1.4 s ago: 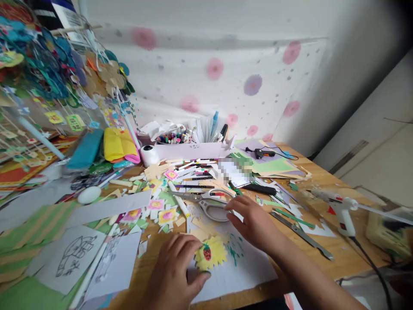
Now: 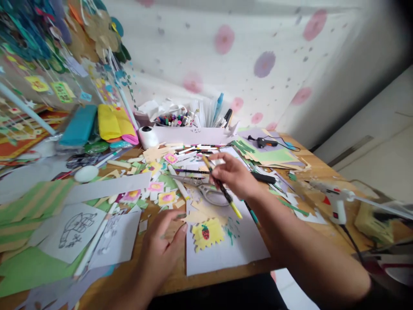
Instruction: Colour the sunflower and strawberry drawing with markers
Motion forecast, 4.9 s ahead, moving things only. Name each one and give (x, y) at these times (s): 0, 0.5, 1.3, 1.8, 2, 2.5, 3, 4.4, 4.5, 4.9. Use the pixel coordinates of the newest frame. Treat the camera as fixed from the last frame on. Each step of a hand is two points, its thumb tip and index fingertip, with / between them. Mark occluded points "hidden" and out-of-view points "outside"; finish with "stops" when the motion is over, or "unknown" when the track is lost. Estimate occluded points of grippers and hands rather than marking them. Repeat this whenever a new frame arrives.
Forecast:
black marker with yellow end: (223, 188) (234, 194) (249, 192) (246, 215) stops
yellow marker cap: (206, 162) (213, 200) (205, 202) hidden hidden hidden hidden hidden hidden hidden
left hand: (184, 225)/(184, 218) (211, 200)/(211, 204) (205, 203)/(204, 209) (203, 222)/(200, 233) (202, 221)/(201, 229) (209, 243)/(208, 228) (206, 235)/(208, 229) stops
right hand: (210, 173)/(209, 163) (234, 200)/(220, 196) (229, 199)/(234, 197) (222, 216)/(232, 222) stops

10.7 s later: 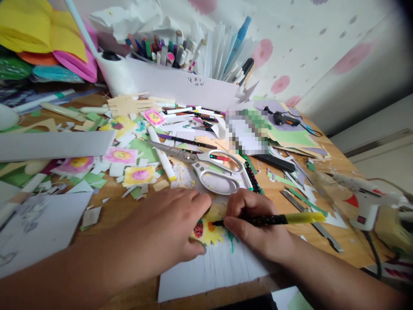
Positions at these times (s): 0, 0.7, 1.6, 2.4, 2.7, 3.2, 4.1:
black marker with yellow end: (269, 220) (273, 219) (268, 219) (269, 224) (268, 226) (295, 210) (317, 187)
left hand: (197, 241)/(198, 224) (198, 239)/(199, 223) (198, 241)/(197, 223) (200, 240)/(198, 223) (199, 240)/(198, 223) (187, 235)/(199, 222) (195, 230)/(206, 211)
right hand: (226, 218)/(242, 225) (229, 218)/(243, 226) (226, 216)/(242, 225) (226, 220)/(244, 227) (224, 219)/(243, 226) (233, 211)/(247, 216) (259, 201)/(260, 199)

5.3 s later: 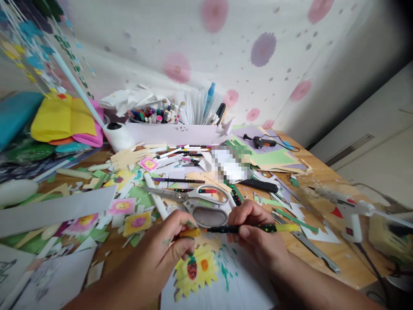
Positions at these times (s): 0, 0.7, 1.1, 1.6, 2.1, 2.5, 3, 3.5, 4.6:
black marker with yellow end: (254, 229) (238, 244) (236, 240) (194, 192) (194, 192) (194, 192) (194, 192) (194, 192) hidden
yellow marker cap: (190, 232) (194, 248) (196, 248) hidden hidden hidden hidden hidden hidden
light blue pen: hidden hidden hidden hidden hidden hidden hidden (176, 131) (174, 177)
left hand: (191, 235)/(192, 237) (195, 251)/(197, 255) unknown
right hand: (240, 231)/(239, 226) (223, 254)/(227, 244) (228, 260)/(226, 242) (242, 183)/(239, 183) (189, 166)/(185, 163) (165, 116)/(164, 114) (160, 109)/(163, 104) (206, 106)/(209, 119) (201, 169)/(198, 168)

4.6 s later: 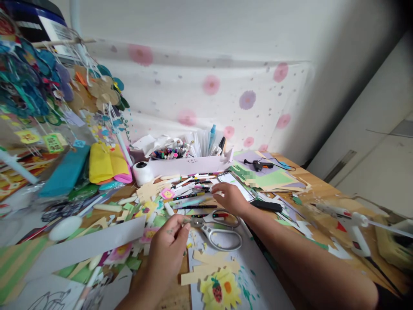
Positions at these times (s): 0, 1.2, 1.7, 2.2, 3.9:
black marker with brown end: hidden (239, 219) (235, 237) (242, 239) (270, 262)
brown marker cap: hidden (213, 234) (206, 256) (210, 256) hidden
left hand: (190, 222)/(189, 229) (212, 243)/(210, 229) (218, 254)/(218, 260) (217, 257)/(217, 269) unknown
right hand: (214, 194)/(211, 194) (221, 234)/(227, 226) (218, 244)/(219, 245) (220, 249)/(221, 248) (240, 260)/(252, 274)

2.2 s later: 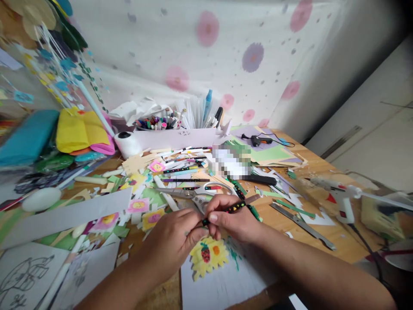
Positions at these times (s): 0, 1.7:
black marker with brown end: (232, 208) (260, 229)
right hand: (207, 218)/(210, 218) (229, 227)/(240, 239)

